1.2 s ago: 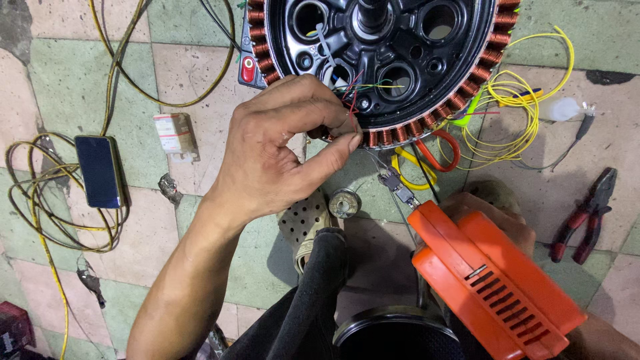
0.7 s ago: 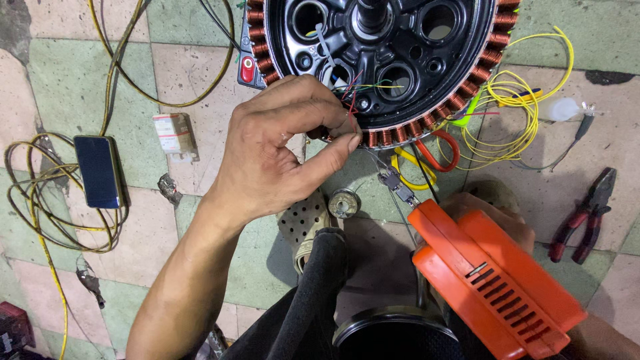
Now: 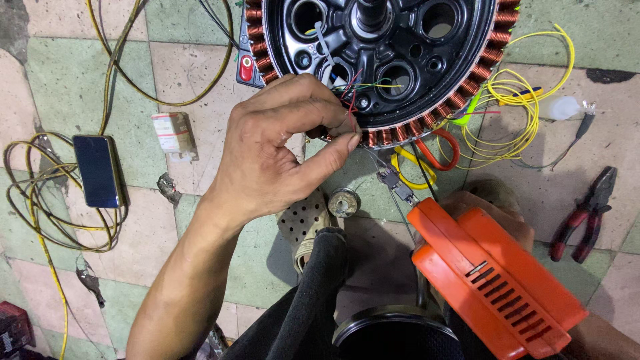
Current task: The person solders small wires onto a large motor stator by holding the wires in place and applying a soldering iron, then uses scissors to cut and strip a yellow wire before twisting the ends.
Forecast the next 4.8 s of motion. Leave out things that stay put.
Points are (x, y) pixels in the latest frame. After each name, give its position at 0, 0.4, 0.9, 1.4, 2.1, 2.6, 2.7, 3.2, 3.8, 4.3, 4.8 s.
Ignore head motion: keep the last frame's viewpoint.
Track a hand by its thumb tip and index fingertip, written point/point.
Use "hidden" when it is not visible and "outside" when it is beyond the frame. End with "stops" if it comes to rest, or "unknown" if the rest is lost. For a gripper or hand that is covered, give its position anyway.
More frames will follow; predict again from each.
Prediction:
orange soldering gun: hidden hidden hidden hidden hidden (493, 267) (481, 252) (413, 229) stops
left hand: (349, 139)/(346, 129) (348, 139)/(347, 126) (352, 141)/(351, 133) (352, 140)/(351, 132) (350, 142)/(348, 135) (309, 167)/(308, 154) (302, 188)/(301, 182) (337, 173)/(329, 162) (359, 170)/(355, 161) (366, 175)/(361, 167) (379, 217)/(374, 204)

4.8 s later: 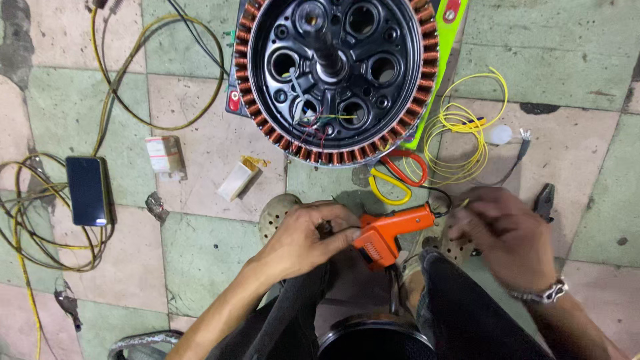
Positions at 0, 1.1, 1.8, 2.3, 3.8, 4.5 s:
short yellow wire sleeve piece: (464, 204) (367, 240) (401, 200) (379, 134) (371, 138) (363, 152)
left hand: (354, 233)/(349, 222) (360, 249)/(362, 233) (350, 214)/(355, 205) (346, 166)/(341, 151) (346, 170)/(342, 157) (347, 173)/(344, 159)
right hand: (463, 216)/(466, 203) (375, 247)/(376, 235) (396, 204)/(396, 196) (380, 143)/(380, 123) (373, 143)/(375, 130) (361, 166)/(361, 153)

